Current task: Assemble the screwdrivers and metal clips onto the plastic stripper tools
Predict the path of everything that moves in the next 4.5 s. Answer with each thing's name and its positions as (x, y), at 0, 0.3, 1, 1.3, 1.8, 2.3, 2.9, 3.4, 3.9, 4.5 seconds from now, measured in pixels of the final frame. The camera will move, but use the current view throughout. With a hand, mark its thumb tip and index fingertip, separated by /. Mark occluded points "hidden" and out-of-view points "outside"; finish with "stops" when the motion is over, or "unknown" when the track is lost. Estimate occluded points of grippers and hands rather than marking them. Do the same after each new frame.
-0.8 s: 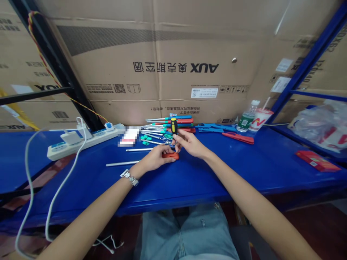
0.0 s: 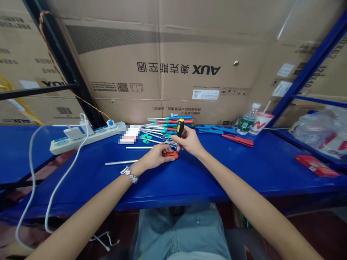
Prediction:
black and yellow screwdriver: (180, 131) (176, 131) (181, 130) (181, 130) (181, 131) (180, 131) (179, 131) (178, 132) (182, 143) hidden
left hand: (175, 159)/(172, 156) (176, 159)/(172, 156) (177, 158)/(172, 157) (176, 158)/(172, 157) (176, 159)/(173, 156) (176, 158)/(172, 156) (176, 158)/(173, 156) (176, 158)/(173, 156) (180, 159)/(178, 157) (159, 163)/(160, 157)
right hand: (168, 137)/(176, 134) (171, 137)/(173, 138) (172, 134)/(179, 135) (171, 137)/(175, 133) (170, 136)/(176, 133) (169, 137)/(177, 134) (168, 138)/(174, 134) (169, 138)/(179, 138) (182, 148)/(191, 152) (176, 162)/(175, 153)

